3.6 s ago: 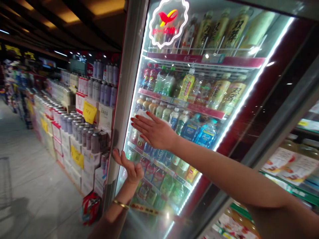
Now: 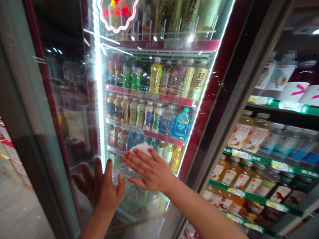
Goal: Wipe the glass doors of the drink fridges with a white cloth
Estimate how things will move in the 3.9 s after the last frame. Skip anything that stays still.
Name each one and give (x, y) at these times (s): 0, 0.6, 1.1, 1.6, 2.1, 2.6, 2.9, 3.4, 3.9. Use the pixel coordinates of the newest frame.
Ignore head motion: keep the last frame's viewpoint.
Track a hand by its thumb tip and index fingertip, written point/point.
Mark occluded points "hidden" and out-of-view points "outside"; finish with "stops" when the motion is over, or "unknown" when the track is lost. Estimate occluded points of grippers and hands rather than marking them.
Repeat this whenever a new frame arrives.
white cloth: (142, 151) (147, 132) (104, 157) (117, 186) (99, 166) (129, 157) (102, 168) (107, 169) (144, 171)
glass fridge door with grey frame: (140, 123) (140, 123) (140, 123) (140, 123) (162, 133) (160, 130) (156, 128) (159, 132) (158, 132)
right hand: (136, 170)/(130, 152) (135, 152)/(124, 135) (113, 191)/(92, 172) (178, 157)/(183, 145) (174, 157)/(180, 146) stops

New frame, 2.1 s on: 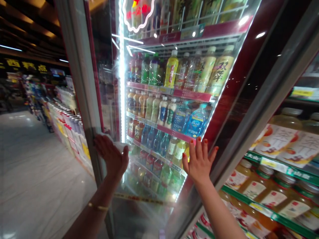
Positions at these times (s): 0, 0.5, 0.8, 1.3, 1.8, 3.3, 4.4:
white cloth: (118, 149) (141, 146) (119, 150) (124, 152) (154, 161) hidden hidden
glass fridge door with grey frame: (167, 123) (165, 121) (162, 119) (164, 122) (164, 122) (167, 123) (196, 128)
left hand: (131, 150)/(111, 140) (144, 150)/(129, 136) (133, 154)/(115, 143) (138, 157)/(119, 148) (153, 165)/(140, 152) unknown
right hand: (184, 153)/(190, 142) (184, 153)/(191, 141) (183, 153)/(190, 141) (184, 153)/(191, 141) (184, 153)/(192, 141) (182, 163)/(187, 153) (188, 174)/(207, 169)

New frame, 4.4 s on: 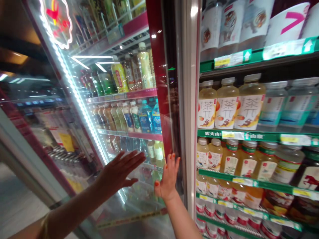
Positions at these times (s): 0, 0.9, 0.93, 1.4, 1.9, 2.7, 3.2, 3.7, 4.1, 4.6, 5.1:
white cloth: hidden (78, 173) (78, 173) (33, 197) (47, 187) (63, 175) (94, 159) (107, 168) (110, 161) (116, 177) (112, 171)
glass fridge door with grey frame: (105, 133) (90, 137) (94, 140) (100, 139) (110, 133) (109, 132) (112, 129) (117, 131) (117, 132) (114, 136) (101, 138)
left hand: (141, 170)/(147, 153) (121, 174)/(114, 157) (111, 169)/(92, 151) (75, 182)/(23, 180) unknown
right hand: (156, 177)/(164, 165) (155, 174)/(157, 163) (151, 173)/(150, 163) (129, 169)/(119, 157) (131, 167)/(124, 154) (133, 166)/(125, 154) (132, 165)/(124, 154) (132, 164)/(124, 152) (145, 160)/(142, 149) (143, 170)/(141, 152) (148, 177)/(152, 161)

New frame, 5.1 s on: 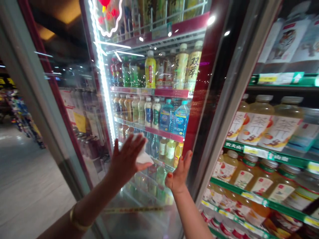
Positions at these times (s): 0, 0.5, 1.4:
white cloth: (143, 157) (147, 171) (182, 149)
glass fridge door with grey frame: (135, 126) (127, 125) (111, 124)
left hand: (154, 155)/(152, 136) (153, 178)/(154, 159) (117, 165)/(101, 151)
right hand: (170, 170)/(181, 158) (171, 170)/(179, 160) (162, 156)/(167, 143)

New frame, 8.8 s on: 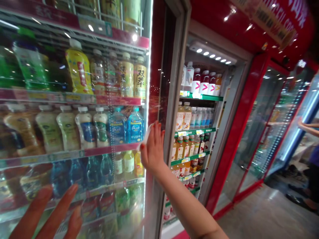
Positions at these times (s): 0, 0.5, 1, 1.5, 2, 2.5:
white cloth: (148, 135) (149, 121) (121, 112) (115, 134) (94, 180) (72, 207)
glass fridge door with grey frame: (75, 129) (28, 145) (35, 142) (31, 149) (58, 145) (67, 146)
right hand: (137, 145)/(148, 126) (138, 134)/(152, 115) (117, 128)/(124, 100) (117, 143)/(127, 116) (102, 194)/(87, 181) (85, 215)/(33, 228)

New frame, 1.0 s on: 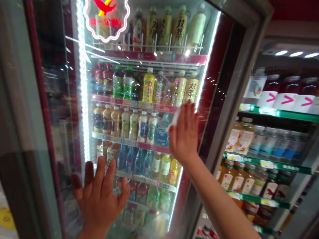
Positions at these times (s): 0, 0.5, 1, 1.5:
white cloth: (176, 119) (167, 136) (148, 167) (135, 178)
glass fridge door with grey frame: (130, 129) (127, 133) (135, 134) (138, 136)
left hand: (125, 176)/(114, 162) (121, 176)/(113, 162) (125, 177)/(113, 166) (115, 193)/(92, 182)
right hand: (169, 132)/(182, 110) (166, 144)/(181, 124) (149, 180)/(146, 165) (139, 189)/(122, 179)

